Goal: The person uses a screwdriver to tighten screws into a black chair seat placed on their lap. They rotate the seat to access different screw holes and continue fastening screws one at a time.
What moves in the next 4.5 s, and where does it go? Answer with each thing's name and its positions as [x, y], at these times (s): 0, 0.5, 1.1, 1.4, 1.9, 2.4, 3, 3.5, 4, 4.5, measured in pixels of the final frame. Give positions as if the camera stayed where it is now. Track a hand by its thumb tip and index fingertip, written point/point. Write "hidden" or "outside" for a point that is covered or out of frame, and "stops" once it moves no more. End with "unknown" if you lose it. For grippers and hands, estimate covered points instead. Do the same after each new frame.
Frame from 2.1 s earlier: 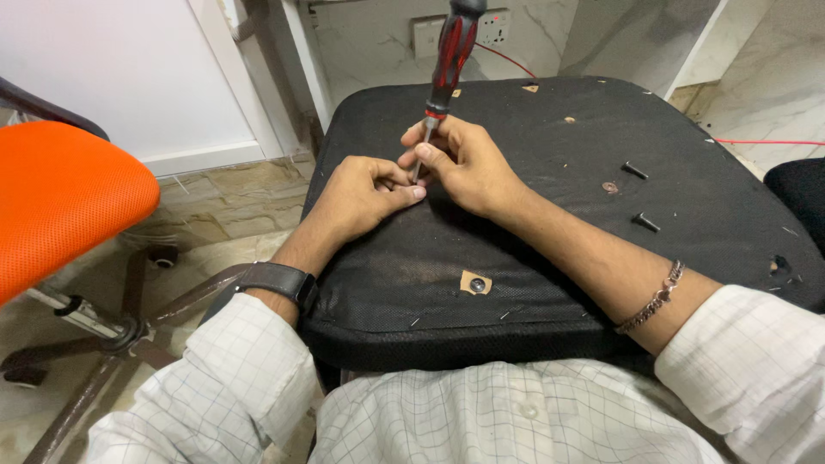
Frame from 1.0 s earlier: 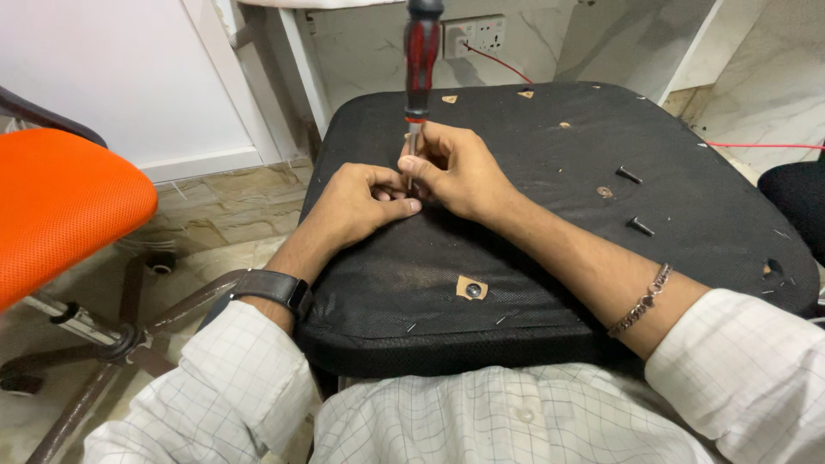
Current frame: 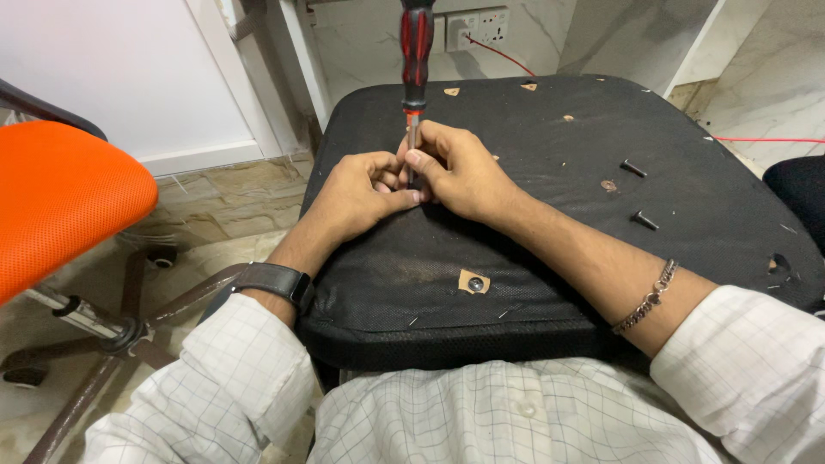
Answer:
red and black screwdriver: [414, 89] [435, 100] [436, 97] [441, 95] [437, 97] [428, 97] [384, 109] [416, 96] [437, 98] [424, 105]

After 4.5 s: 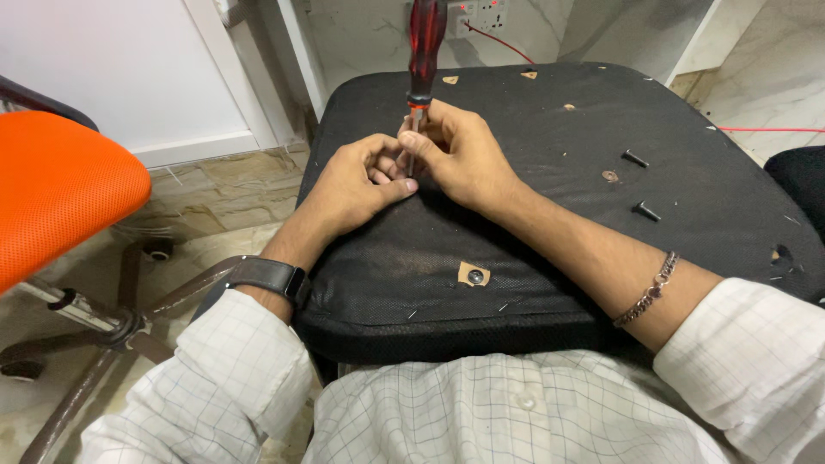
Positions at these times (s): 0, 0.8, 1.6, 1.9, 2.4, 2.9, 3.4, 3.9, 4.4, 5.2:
red and black screwdriver: [421, 84] [409, 84] [425, 86] [426, 85] [424, 84] [416, 85] [432, 86] [430, 90] [437, 89] [396, 91]
left hand: [410, 187]/[405, 165] [403, 188]/[407, 168] [401, 169]/[413, 169] [396, 166]/[408, 173] [403, 185]/[406, 174] [407, 185]/[405, 175] [407, 189]/[403, 174] [409, 189]/[406, 164] [400, 192]/[400, 163] [402, 180]/[399, 157]
right hand: [408, 137]/[406, 137] [403, 145]/[407, 141] [404, 149]/[401, 127] [406, 145]/[402, 135] [400, 145]/[405, 140] [401, 144]/[408, 145] [408, 146]/[402, 152] [403, 146]/[394, 150] [408, 149]/[396, 155] [393, 153]/[405, 167]

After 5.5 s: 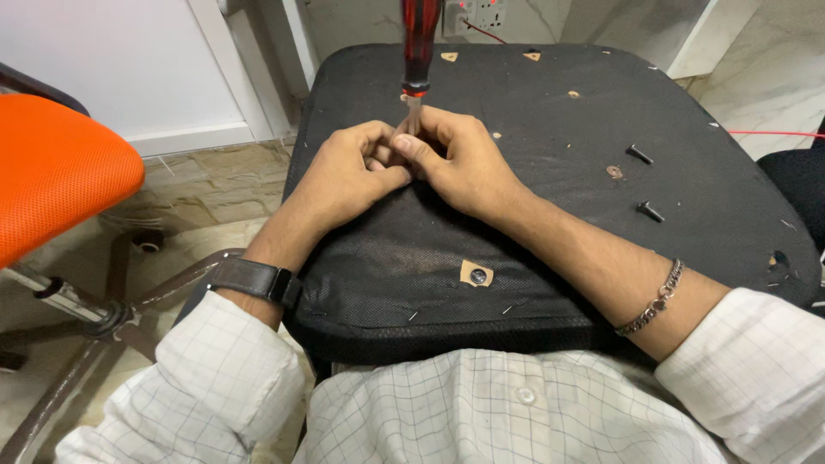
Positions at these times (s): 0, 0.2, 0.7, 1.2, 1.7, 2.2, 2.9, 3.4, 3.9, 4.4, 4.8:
left hand: [406, 175]/[402, 156] [406, 177]/[403, 158] [408, 181]/[401, 165] [407, 183]/[399, 169] [409, 181]/[394, 174] [412, 189]/[396, 178] [412, 187]/[393, 175] [411, 182]/[392, 176] [409, 184]/[391, 165] [410, 182]/[393, 173] [411, 182]/[396, 174]
right hand: [400, 139]/[400, 148] [403, 139]/[401, 146] [411, 127]/[398, 131] [397, 136]/[410, 139] [406, 130]/[404, 139] [404, 131]/[400, 137] [404, 136]/[391, 136] [404, 138]/[400, 138] [404, 149]/[384, 143] [402, 147]/[390, 147] [406, 141]/[392, 140]

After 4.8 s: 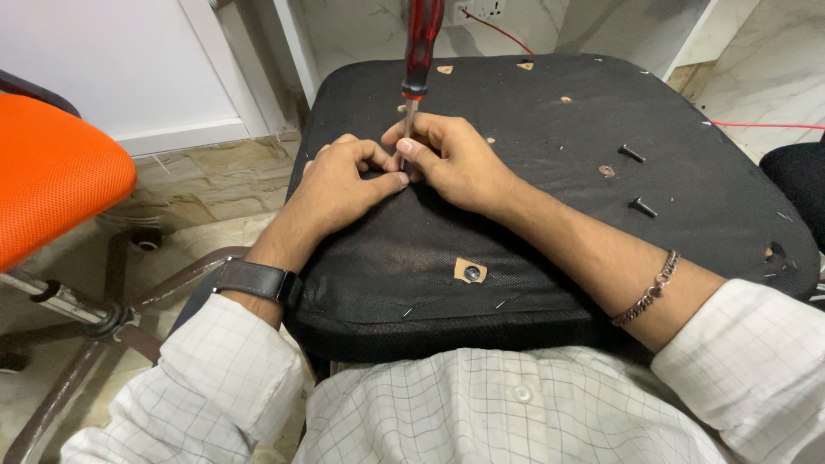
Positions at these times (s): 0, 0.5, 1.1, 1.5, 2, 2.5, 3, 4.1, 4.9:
red and black screwdriver: [416, 76] [415, 75] [412, 73] [393, 89] [399, 81] [414, 81] [414, 80] [403, 75] [413, 77]
right hand: [398, 142]/[384, 142] [395, 133]/[393, 133] [405, 124]/[391, 126] [385, 141]/[403, 145] [401, 137]/[392, 130] [394, 138]/[397, 135] [397, 127]/[397, 129] [403, 130]/[393, 131] [407, 122]/[393, 125]

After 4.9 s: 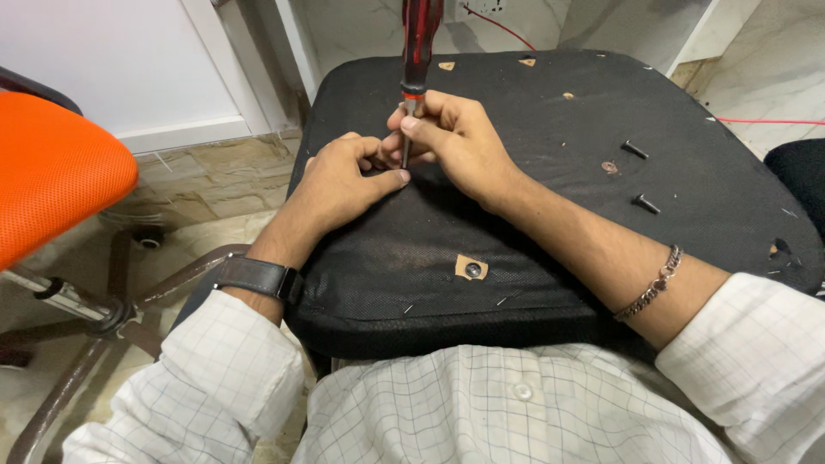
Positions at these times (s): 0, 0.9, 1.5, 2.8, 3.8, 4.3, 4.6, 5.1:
right hand: [408, 120]/[394, 123] [396, 140]/[406, 134] [417, 128]/[394, 133] [404, 132]/[396, 132] [405, 132]/[398, 130] [405, 131]/[404, 130] [415, 126]/[398, 128] [404, 130]/[400, 135]

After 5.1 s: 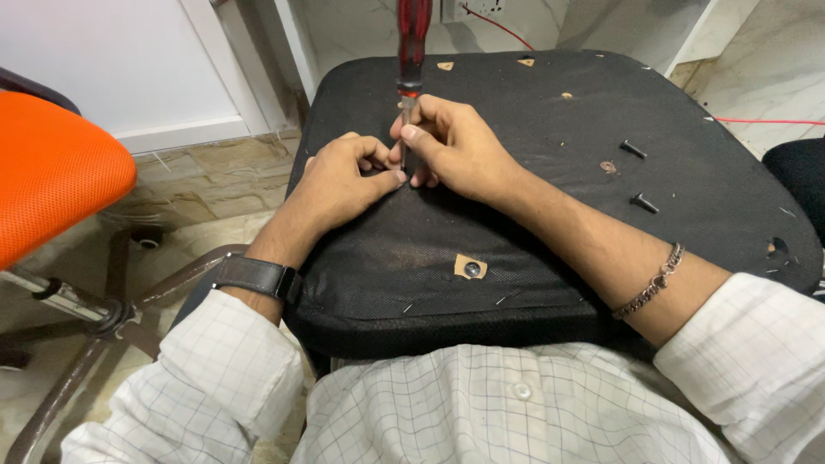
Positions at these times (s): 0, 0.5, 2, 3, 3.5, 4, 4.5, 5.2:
red and black screwdriver: [410, 75] [407, 77] [436, 78] [429, 79] [420, 81] [434, 81] stops
right hand: [404, 128]/[400, 134] [400, 131]/[391, 131] [407, 140]/[399, 136] [402, 141]/[404, 147] [389, 148]/[408, 148] [404, 152]/[397, 146] [421, 140]/[406, 150] [420, 140]/[406, 151]

